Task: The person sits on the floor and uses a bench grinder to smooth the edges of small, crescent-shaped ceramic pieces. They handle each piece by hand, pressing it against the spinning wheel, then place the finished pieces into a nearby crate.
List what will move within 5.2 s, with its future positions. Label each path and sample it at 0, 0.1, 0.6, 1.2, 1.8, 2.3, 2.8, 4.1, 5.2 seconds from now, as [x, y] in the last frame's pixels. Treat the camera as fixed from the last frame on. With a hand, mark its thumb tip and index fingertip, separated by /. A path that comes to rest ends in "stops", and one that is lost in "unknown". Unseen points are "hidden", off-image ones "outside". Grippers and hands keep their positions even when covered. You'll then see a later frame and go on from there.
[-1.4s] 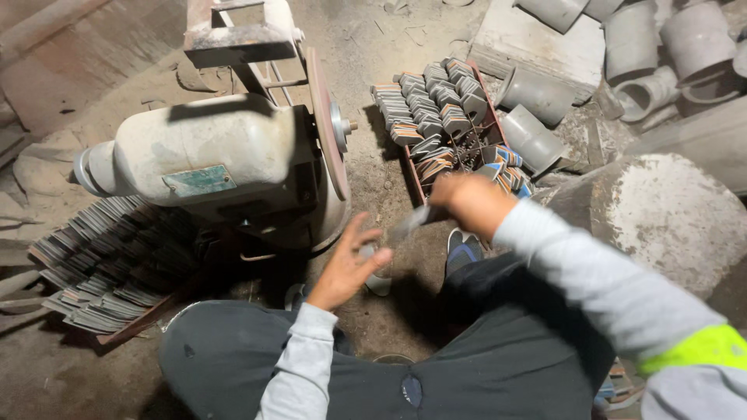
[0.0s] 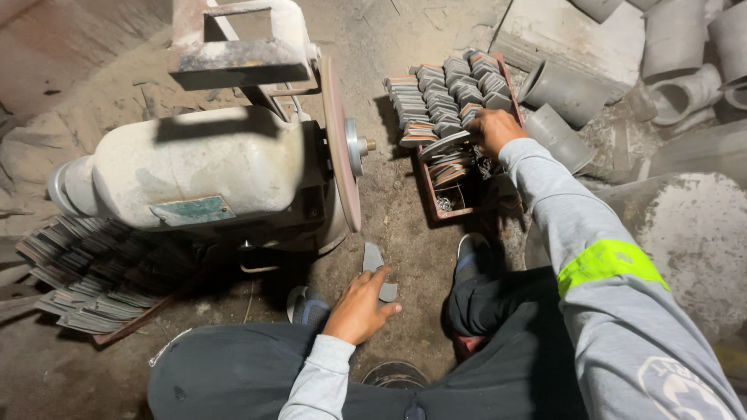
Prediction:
gray crescent-shaped ceramic piece: hidden hidden hidden hidden hidden hidden [373, 245] [391, 210] [384, 242]
left hand: [399, 308]/[385, 266] [399, 310]/[386, 268] [401, 312]/[387, 269] [404, 316]/[392, 274] [399, 318]/[392, 279] [403, 315]/[392, 279] [353, 289]/[334, 273] [396, 269]/[380, 239] [380, 297]/[369, 261]
right hand: [475, 140]/[458, 122] [470, 136]/[459, 120] [477, 136]/[465, 121] [477, 142]/[462, 125] [476, 137]/[463, 128] [432, 147]/[440, 120] [376, 206]/[387, 187] [390, 242]/[386, 196] [409, 255]/[391, 218]

